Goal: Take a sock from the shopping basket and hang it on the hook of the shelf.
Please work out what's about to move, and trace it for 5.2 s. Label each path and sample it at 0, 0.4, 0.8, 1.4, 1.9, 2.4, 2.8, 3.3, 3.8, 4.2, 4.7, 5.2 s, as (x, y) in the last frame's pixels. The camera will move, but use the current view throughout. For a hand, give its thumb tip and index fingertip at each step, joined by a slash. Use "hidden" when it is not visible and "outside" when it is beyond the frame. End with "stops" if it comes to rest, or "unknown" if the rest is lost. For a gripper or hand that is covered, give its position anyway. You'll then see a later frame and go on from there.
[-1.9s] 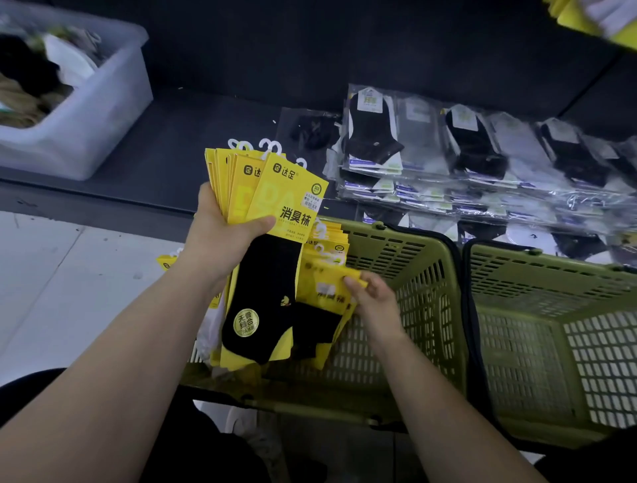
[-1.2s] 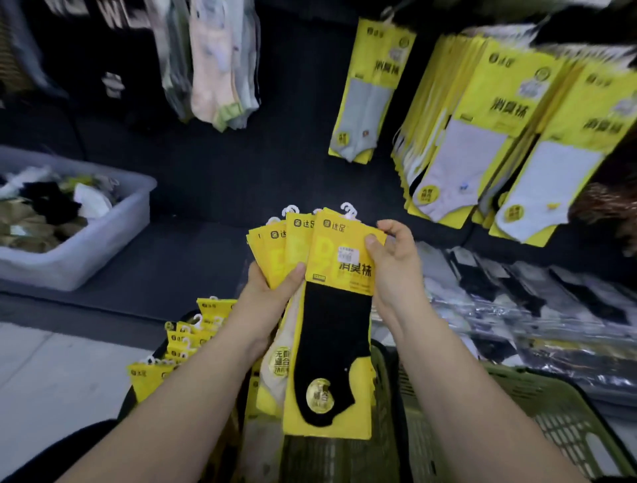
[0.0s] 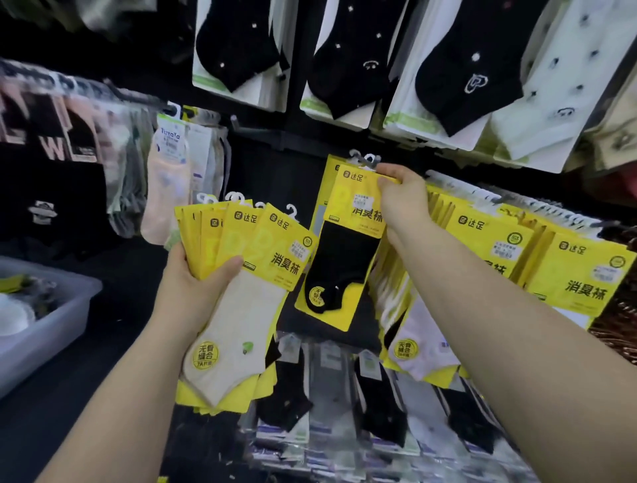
plain black socks on yellow card: (344, 247) (343, 243) (342, 217) (342, 217) hidden hidden hidden hidden hidden hidden hidden hidden
cream socks on yellow card: (247, 309) (257, 305) (269, 309) (334, 289) (337, 231) (350, 205) (350, 205) (350, 205) hidden hidden hidden hidden
black logo socks on yellow card: hidden hidden hidden (259, 318) (259, 315) (281, 318) (280, 321) (316, 293) (338, 233) (338, 191) (338, 191) hidden
plain black socks on yellow card: hidden hidden hidden hidden hidden hidden hidden (257, 317) (247, 325) (283, 331) (336, 298) (339, 245)
lilac socks on yellow card: hidden hidden hidden hidden hidden hidden hidden hidden hidden hidden (264, 329) (247, 323)
left hand: (239, 255)/(210, 235) (242, 251)/(216, 235) (259, 258)/(235, 242) (263, 261)/(241, 246) (256, 259)/(228, 239) (284, 261)/(261, 233) (292, 276)/(264, 242) (263, 255)/(251, 245) (249, 254)/(228, 240) (281, 257)/(266, 242) (278, 264)/(257, 246) (256, 259)/(233, 239)
right hand: (382, 181)/(371, 167) (374, 177)/(363, 165) (342, 192)/(350, 189) (375, 184)/(372, 188) (366, 177)/(386, 168) (311, 206)/(311, 205) (321, 219)/(319, 216) (368, 192)/(366, 190) (374, 166)/(383, 158) (293, 230)/(316, 223) (377, 214)/(377, 205) (366, 172)/(374, 166)

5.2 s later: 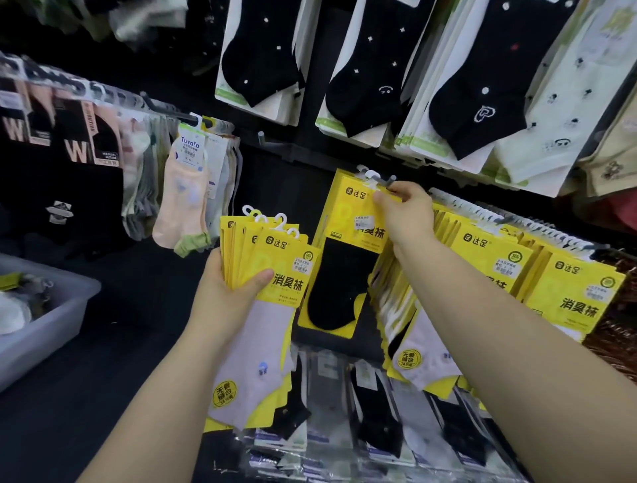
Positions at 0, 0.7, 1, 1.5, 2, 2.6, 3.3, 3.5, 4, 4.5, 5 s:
plain black socks on yellow card: (347, 257) (363, 214) (363, 214) hidden hidden hidden hidden hidden hidden hidden hidden
lilac socks on yellow card: (261, 329) (322, 341) (377, 273) (350, 251) (362, 192) hidden hidden hidden hidden hidden hidden
lilac socks on yellow card: hidden (279, 312) (267, 327) (275, 327) (354, 307) (342, 247) (360, 201) (360, 201) (360, 201) hidden hidden
cream socks on yellow card: hidden hidden hidden hidden (298, 298) (258, 303) (306, 312) (306, 313) (349, 276) (343, 253) (362, 204)
white socks on yellow card: hidden hidden hidden hidden hidden hidden hidden hidden (277, 313) (273, 304) (326, 324)
left hand: (271, 267)/(250, 248) (295, 265)/(283, 249) (273, 263)/(261, 247) (278, 259)/(264, 245) (314, 233)/(312, 228) (273, 237)/(267, 230) (316, 256)/(297, 231) (321, 262)/(300, 236) (286, 241)/(284, 240) (273, 236)/(269, 232) (295, 241)/(300, 235)
right hand: (376, 188)/(383, 183) (345, 246)/(352, 234) (404, 187)/(400, 187) (381, 202)/(402, 184) (389, 212)/(393, 212) (371, 195)/(394, 196) (341, 217)/(341, 217) (345, 224)/(346, 223) (395, 184)/(390, 185) (355, 213)/(378, 203) (358, 230)/(359, 226)

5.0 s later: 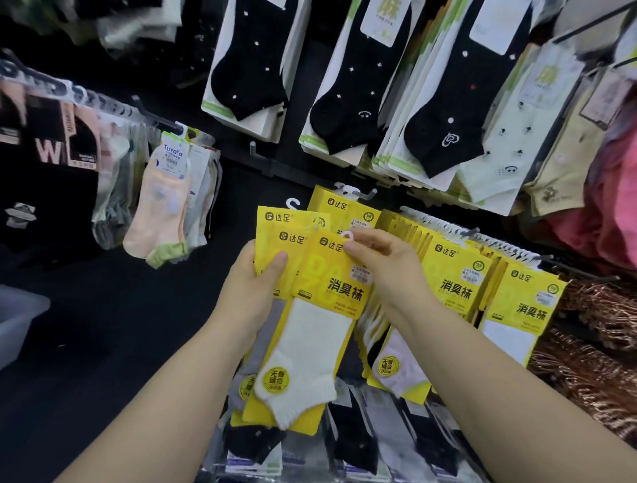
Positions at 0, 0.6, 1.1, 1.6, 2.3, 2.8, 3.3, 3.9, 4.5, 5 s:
white socks on yellow card: (312, 329) (327, 270) (344, 219) (344, 219) hidden hidden hidden hidden hidden hidden
gray socks on yellow card: (265, 329) (243, 312) (279, 331) (335, 287) (328, 213) (328, 213) hidden hidden hidden hidden
black logo socks on yellow card: (279, 221) (253, 215) (276, 228) (256, 305) (297, 317) (331, 280) (337, 283) (330, 275) (324, 263) (324, 257)
left hand: (281, 249)/(286, 243) (247, 240)/(247, 237) (293, 252)/(285, 243) (245, 248)/(247, 251) (304, 264)/(312, 262) (319, 282)/(314, 243) (310, 278)/(315, 244) (304, 285)/(310, 252) (302, 290)/(316, 271) (299, 334)/(311, 325)
right hand: (341, 239)/(344, 234) (364, 194)/(361, 190) (316, 244)/(326, 240) (371, 201)/(360, 205) (327, 223)/(321, 234) (376, 201)/(376, 205) (373, 185)/(372, 173) (356, 195)/(358, 185) (348, 227)/(347, 221) (308, 311)/(308, 302)

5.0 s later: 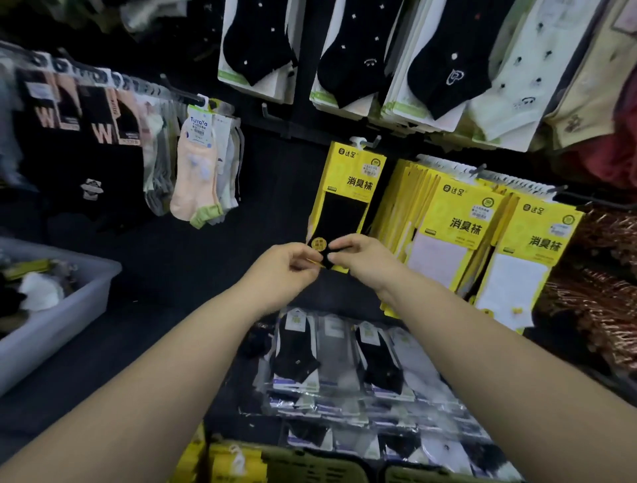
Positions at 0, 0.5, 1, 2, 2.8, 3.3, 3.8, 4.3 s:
left hand: (318, 270)/(328, 262) outside outside (190, 455)/(203, 433) outside/(223, 460) (185, 473)/(196, 437) (196, 474)/(210, 441) (201, 451)/(214, 433)
right hand: (326, 254)/(327, 247) outside outside outside/(267, 476) (273, 434)/(268, 438) outside outside (288, 448)/(280, 441)

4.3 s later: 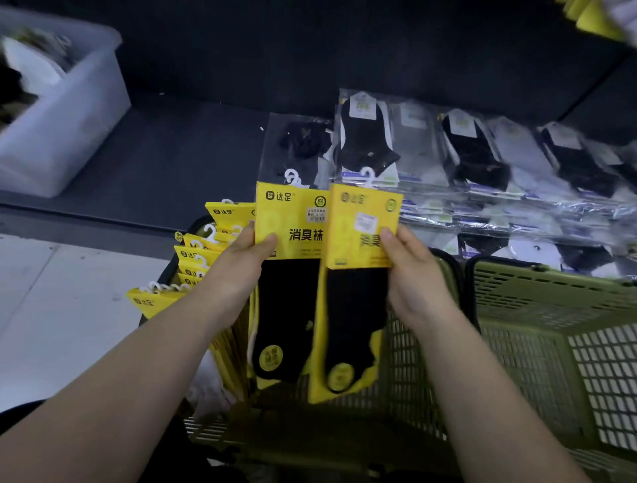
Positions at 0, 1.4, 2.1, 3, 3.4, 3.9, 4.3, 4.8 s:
pale blue-white socks on yellow card: hidden (347, 279) (416, 227) (479, 243) (583, 52) outside outside hidden
cream socks on yellow card: hidden hidden (360, 186) (285, 196) (312, 62) outside outside outside
left hand: (273, 231)/(284, 216) (280, 201)/(288, 186) (397, 113)/(367, 88) (285, 107)/(252, 57) outside outside outside outside
right hand: (375, 233)/(365, 225) (378, 180)/(368, 179) (499, 78)/(511, 80) (554, 109)/(544, 100) outside unknown

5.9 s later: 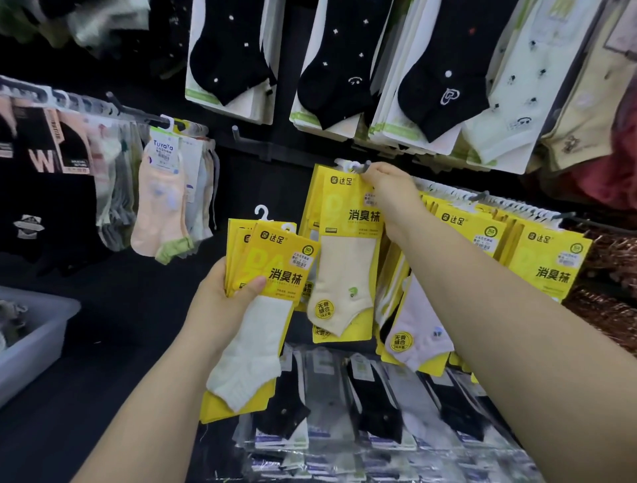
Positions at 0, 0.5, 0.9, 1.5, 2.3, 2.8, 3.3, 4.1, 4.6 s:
black logo socks on yellow card: hidden hidden hidden (260, 260) (220, 254) (253, 250) (254, 333) (252, 349) outside
plain black socks on yellow card: hidden hidden hidden (270, 329) (242, 335) (280, 338) (343, 264) (333, 249) (333, 249)
white socks on yellow card: (259, 319) (274, 321) (287, 328) (318, 328) (330, 249) (339, 209) (339, 209) hidden hidden
cream socks on yellow card: (345, 254) (335, 236) (342, 205) (342, 205) hidden hidden hidden hidden hidden
left hand: (263, 273)/(259, 258) (276, 272)/(272, 257) (290, 283)/(278, 255) (276, 277)/(279, 265) (235, 269)/(239, 260) (271, 269)/(274, 256) (241, 268)/(252, 262) (245, 277)/(257, 271) (218, 450)/(225, 428)
right hand: (361, 167)/(354, 174) (343, 204)/(361, 191) (303, 247)/(314, 230) (357, 269)/(355, 245) (365, 168)/(359, 165) (300, 239)/(312, 246) (376, 171)/(371, 177) (353, 245)/(379, 219) (254, 387)/(246, 397)

